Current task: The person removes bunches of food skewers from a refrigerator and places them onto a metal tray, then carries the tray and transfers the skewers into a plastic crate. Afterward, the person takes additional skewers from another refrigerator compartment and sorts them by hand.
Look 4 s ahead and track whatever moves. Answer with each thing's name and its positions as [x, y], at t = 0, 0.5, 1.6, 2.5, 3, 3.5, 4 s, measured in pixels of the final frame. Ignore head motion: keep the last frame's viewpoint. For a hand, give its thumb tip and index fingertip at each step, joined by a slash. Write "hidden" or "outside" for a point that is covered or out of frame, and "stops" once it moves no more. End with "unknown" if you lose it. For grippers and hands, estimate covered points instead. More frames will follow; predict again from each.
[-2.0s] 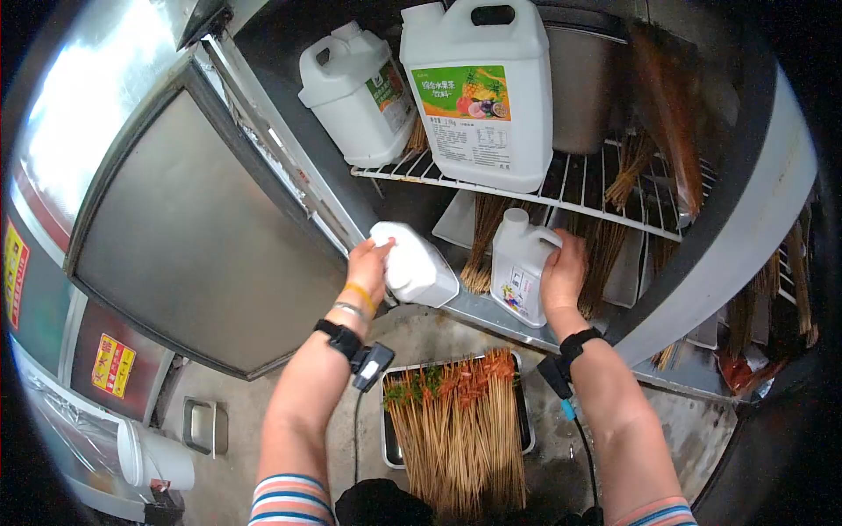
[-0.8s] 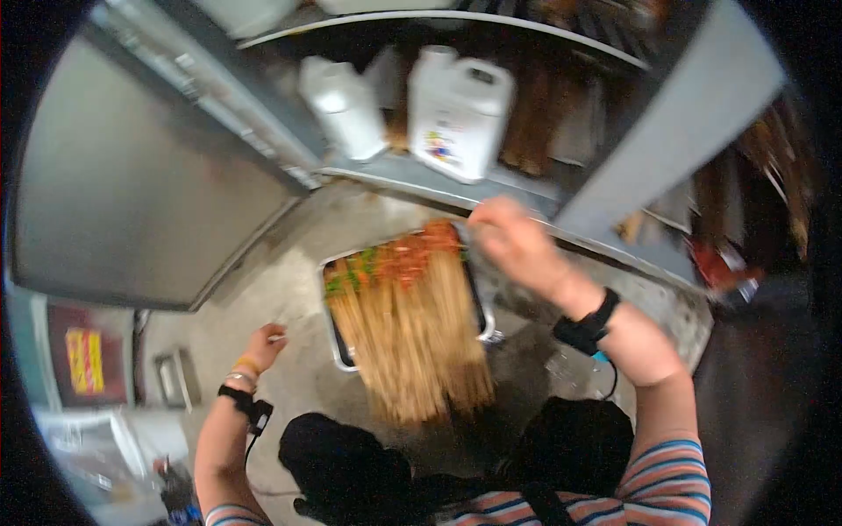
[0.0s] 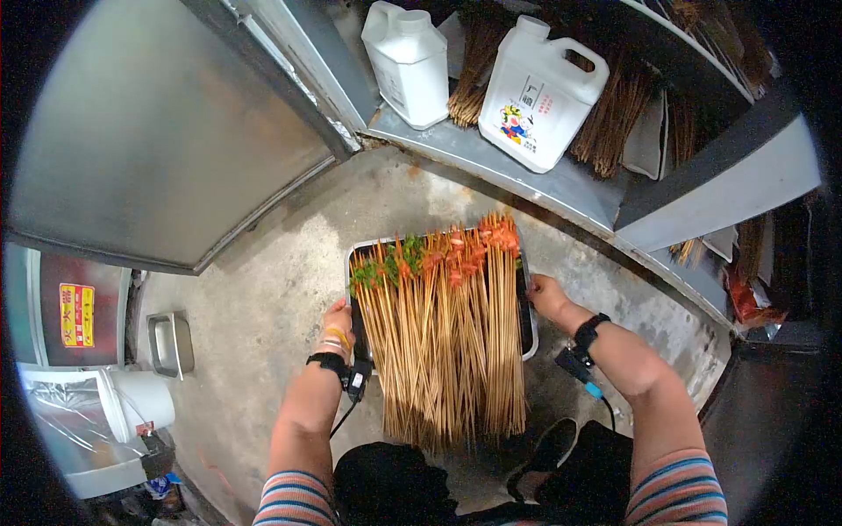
metal tray of skewers: [441, 313] [428, 343] hidden hidden hidden hidden hidden
steel refrigerator door: [158, 138] [158, 138] [158, 138] [101, 146] [95, 158] hidden hidden
bunch of red meat skewers: [503, 316] [535, 356] hidden hidden hidden hidden hidden
left hand: [349, 303]/[350, 294] [287, 289]/[291, 283] unknown
right hand: [527, 285]/[525, 278] [573, 338]/[575, 299] unknown

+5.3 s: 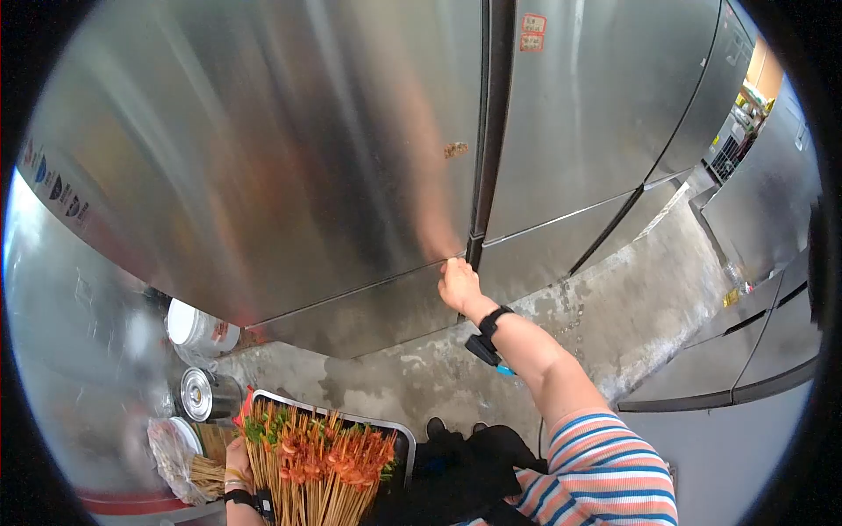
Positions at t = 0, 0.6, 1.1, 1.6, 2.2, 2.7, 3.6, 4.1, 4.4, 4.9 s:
metal tray of skewers: [325, 467] [311, 432] [538, 375] [693, 304] [742, 276] [735, 220] [696, 166] [684, 171] [662, 158] [642, 148]
steel refrigerator door: [368, 313] [345, 320] hidden hidden hidden hidden hidden hidden hidden hidden
bunch of red meat skewers: [351, 493] [339, 475] [619, 430] [718, 319] [767, 276] [760, 225] [730, 150] [711, 138] [686, 124] [666, 116]
left hand: [244, 431]/[251, 430] [235, 381]/[244, 382] [523, 251]/[525, 258] [707, 240]/[702, 242] [753, 244]/[750, 245] [730, 176]/[727, 178] [674, 129]/[673, 132] [664, 147]/[662, 150] [638, 139]/[635, 144] [624, 130]/[621, 134]
right hand: [445, 275]/[448, 265] [453, 406]/[450, 404] [655, 450]/[643, 450] unknown

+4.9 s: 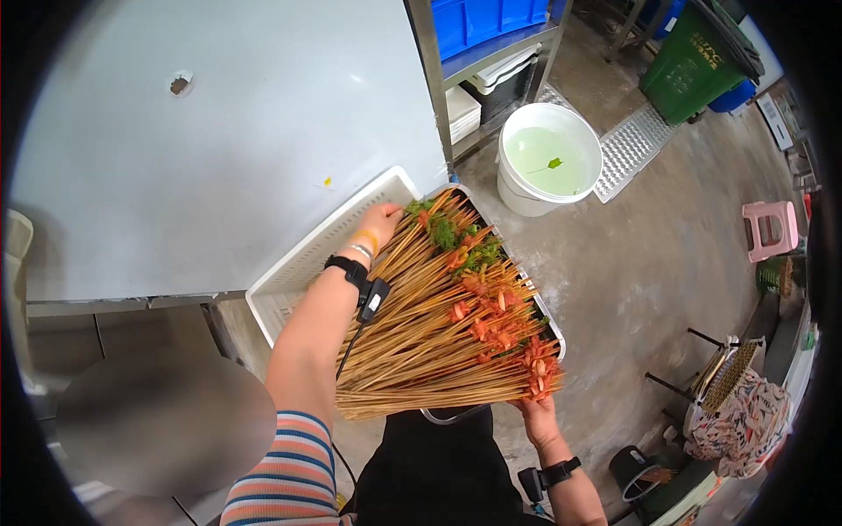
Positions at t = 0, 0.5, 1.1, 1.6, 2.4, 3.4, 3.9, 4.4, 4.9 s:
metal tray of skewers: [450, 309] [443, 312] [443, 325] [436, 328] stops
bunch of red meat skewers: [460, 388] [449, 406] [447, 433] [453, 451] [459, 432] [451, 404] [435, 401] stops
left hand: [399, 210]/[398, 208] [411, 208]/[411, 206] [395, 217]/[397, 203] [400, 457]/[409, 433] [429, 438]/[435, 419] [430, 433]/[435, 401] [411, 459]/[405, 429] outside/[277, 522] [198, 507]/[196, 502]
right hand: [521, 390]/[520, 373] [512, 401]/[517, 385] [510, 423]/[515, 406] [485, 449]/[479, 438] [483, 429]/[482, 423] [490, 421]/[492, 416] [476, 454]/[477, 448] [392, 520]/[397, 512] [276, 507]/[283, 503]

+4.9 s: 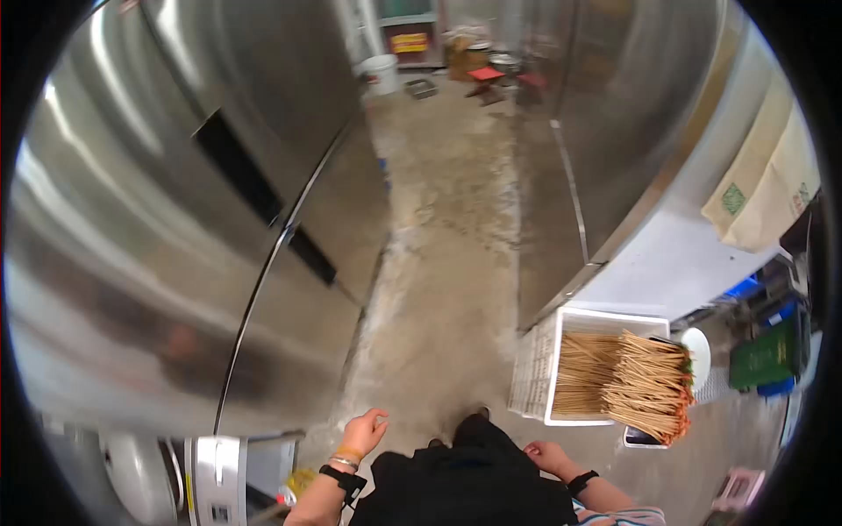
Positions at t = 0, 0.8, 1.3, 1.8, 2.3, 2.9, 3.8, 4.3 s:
steel refrigerator door: [546, 217] [546, 217] [558, 228] [561, 204] [525, 203] [461, 276] [495, 282] [477, 296]
bunch of red and white food skewers: hidden hidden hidden hidden hidden [590, 254] [607, 278] [575, 233]
left hand: [391, 413]/[389, 405] [458, 149]/[461, 144] [551, 138]/[561, 132] [527, 128]/[546, 135] [477, 106]/[477, 115] [563, 199]/[565, 203] [588, 287]/[597, 287] [595, 250]/[589, 250]
right hand: [528, 447]/[529, 447] [518, 242]/[520, 247] [531, 226]/[529, 232] [537, 147]/[545, 163] [492, 139]/[502, 145] [406, 209]/[401, 221] [405, 201]/[392, 223] [372, 208]/[374, 226]

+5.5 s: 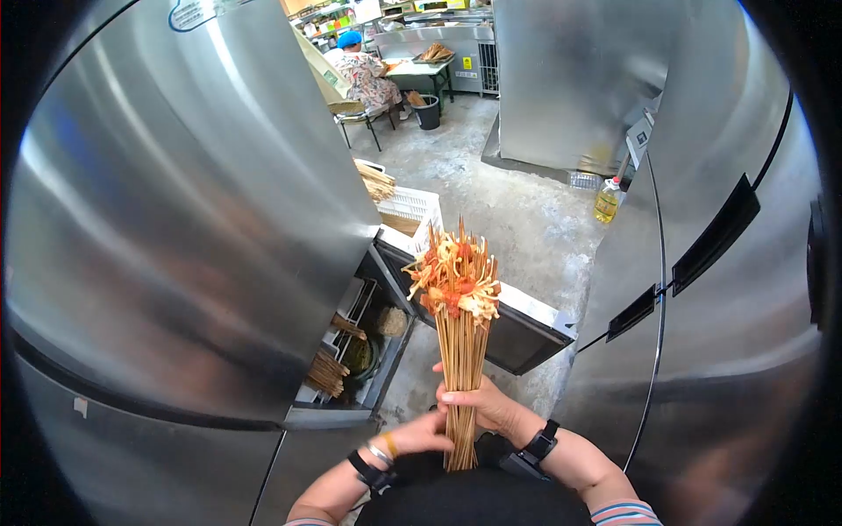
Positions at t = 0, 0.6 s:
bunch of red and white food skewers: [460, 335] [457, 300]
left hand: [458, 429]/[467, 403] [452, 362]/[460, 341]
right hand: [447, 393]/[437, 368] [464, 400]/[468, 387]

